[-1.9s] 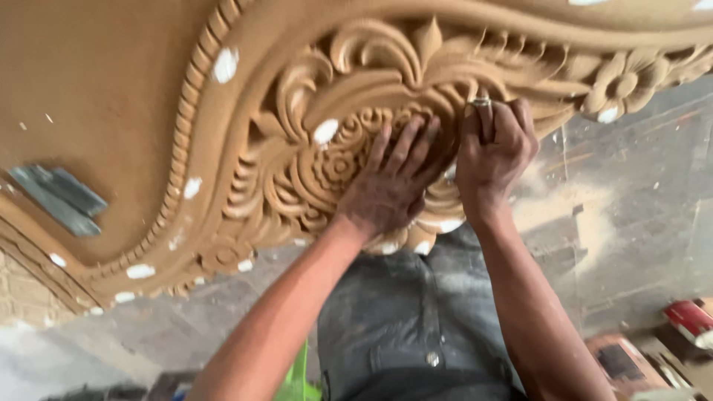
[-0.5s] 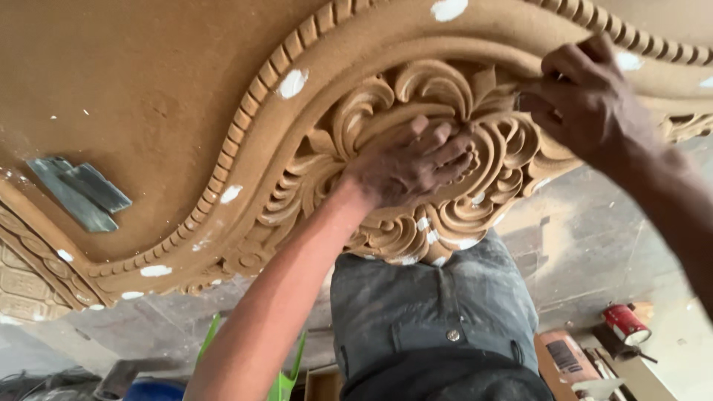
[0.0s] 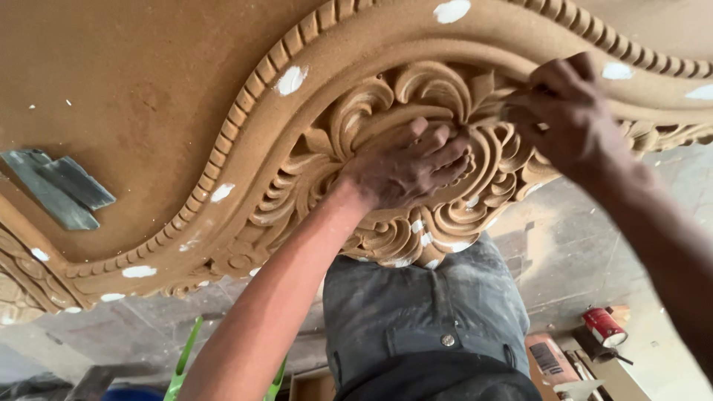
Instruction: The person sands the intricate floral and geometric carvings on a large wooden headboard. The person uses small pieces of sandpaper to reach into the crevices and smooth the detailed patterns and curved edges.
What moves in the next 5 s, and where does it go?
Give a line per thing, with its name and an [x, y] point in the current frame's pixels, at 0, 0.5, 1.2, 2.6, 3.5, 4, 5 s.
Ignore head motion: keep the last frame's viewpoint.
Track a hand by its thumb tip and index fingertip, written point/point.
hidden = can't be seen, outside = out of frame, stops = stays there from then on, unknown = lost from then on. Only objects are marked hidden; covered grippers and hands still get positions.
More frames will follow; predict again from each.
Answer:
small folded piece of sandpaper: [508, 113] [575, 110] [531, 108] [544, 118] [559, 120] [564, 113] [570, 135]
left hand: [433, 157]/[459, 149] [439, 186]/[466, 163] [457, 183]/[476, 147] [463, 155]/[475, 141] [470, 150]/[474, 130] [480, 153]/[478, 128] [478, 150]/[478, 124]
right hand: [503, 118]/[507, 106] [580, 109]/[579, 107] [534, 119]/[537, 109] [542, 122]/[547, 107] [564, 118]/[572, 119] [571, 111]/[576, 109] [564, 139]/[567, 129]

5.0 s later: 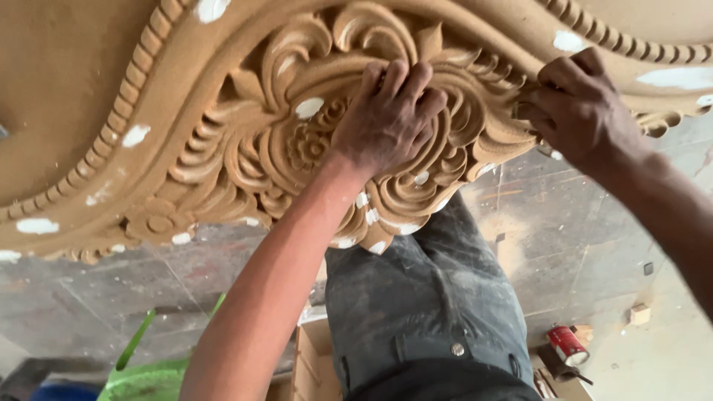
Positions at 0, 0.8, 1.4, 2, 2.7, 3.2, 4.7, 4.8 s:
small folded piece of sandpaper: [522, 109] [514, 110] [477, 97] [510, 145] [488, 139] [496, 139] [473, 149] [480, 158]
left hand: [430, 119]/[430, 89] [427, 119]/[426, 92] [422, 112]/[421, 89] [417, 107]/[413, 92] [416, 111]/[414, 89] [418, 114]/[413, 96] [414, 110]/[410, 93] [412, 109]/[409, 93]
right hand: [517, 113]/[520, 102] [504, 100]/[512, 108] [492, 98]/[492, 101] [508, 135]/[510, 137] [495, 139]/[500, 139] [495, 134]/[498, 128] [482, 153]/[481, 152] [487, 154]/[486, 155]

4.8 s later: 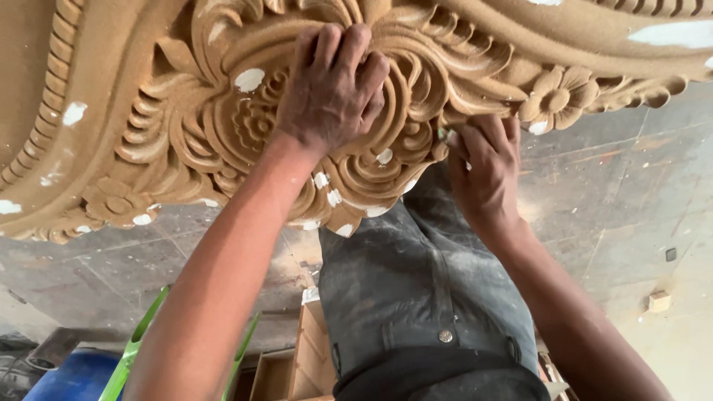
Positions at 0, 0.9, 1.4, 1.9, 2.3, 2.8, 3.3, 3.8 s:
small folded piece of sandpaper: [447, 136] [454, 148] [475, 159] [464, 167] [473, 163] [477, 159] [463, 164] [521, 161]
left hand: [373, 83]/[367, 64] [377, 82]/[367, 65] [373, 82]/[368, 66] [369, 83]/[363, 72] [369, 82]/[366, 71] [372, 81]/[368, 68] [371, 78]/[365, 71] [444, 83]/[465, 71]
right hand: [454, 132]/[453, 133] [466, 141]/[468, 149] [456, 150]/[456, 163] [450, 154]/[450, 165] [459, 145]/[452, 154] [457, 141]/[454, 153] [455, 163]/[463, 171] [506, 157]/[506, 158]

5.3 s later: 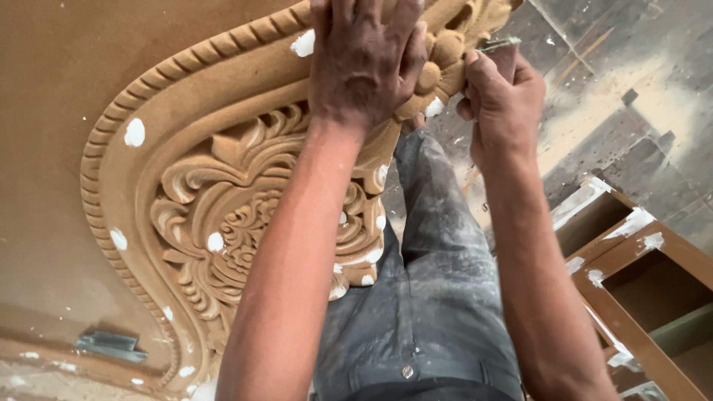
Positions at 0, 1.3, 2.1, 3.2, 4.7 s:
small folded piece of sandpaper: [501, 57] [572, 25] [537, 28] outside outside
right hand: [479, 51]/[479, 62] [550, 18]/[551, 31] [513, 15]/[511, 31] outside outside

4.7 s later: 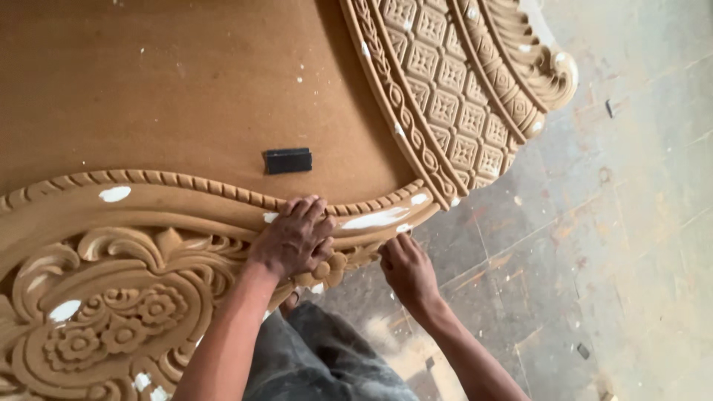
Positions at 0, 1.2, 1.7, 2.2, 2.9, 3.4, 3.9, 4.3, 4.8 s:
small folded piece of sandpaper: [402, 234] hidden [432, 229] [417, 241] [401, 225] [396, 225] [448, 225] [423, 189] [491, 149]
left hand: [331, 239]/[330, 218] [328, 237]/[330, 216] [328, 235]/[331, 217] [328, 236]/[329, 216] [330, 238]/[330, 217] [330, 240]/[329, 219] [329, 237]/[330, 219] [379, 211]/[376, 188] [577, 140]/[565, 142]
right hand: [386, 252]/[391, 251] [376, 317]/[377, 318] [417, 240]/[425, 245] [402, 251]/[407, 254] [390, 242]/[395, 240] [387, 245]/[395, 243] [422, 233]/[431, 236] [373, 200]/[387, 180] [635, 186]/[599, 159]

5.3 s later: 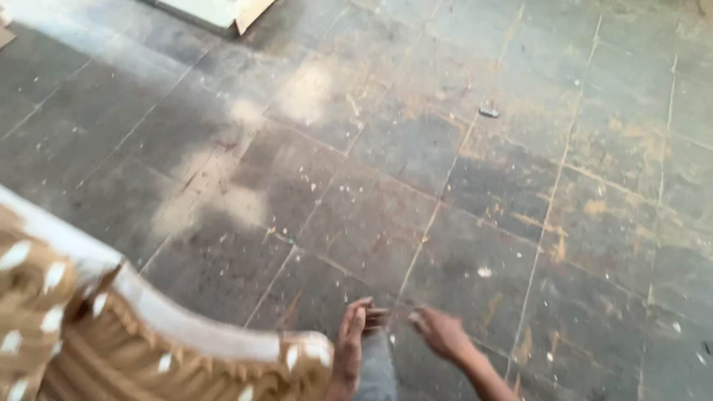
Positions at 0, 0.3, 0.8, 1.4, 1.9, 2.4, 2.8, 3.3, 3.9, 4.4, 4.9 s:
left hand: [361, 307]/[375, 302] [364, 258]/[358, 256] [383, 139]/[375, 138] outside outside outside outside outside outside outside outside
right hand: [410, 311]/[416, 297] [388, 242]/[389, 243] [450, 130]/[455, 139] outside outside outside outside outside outside outside outside

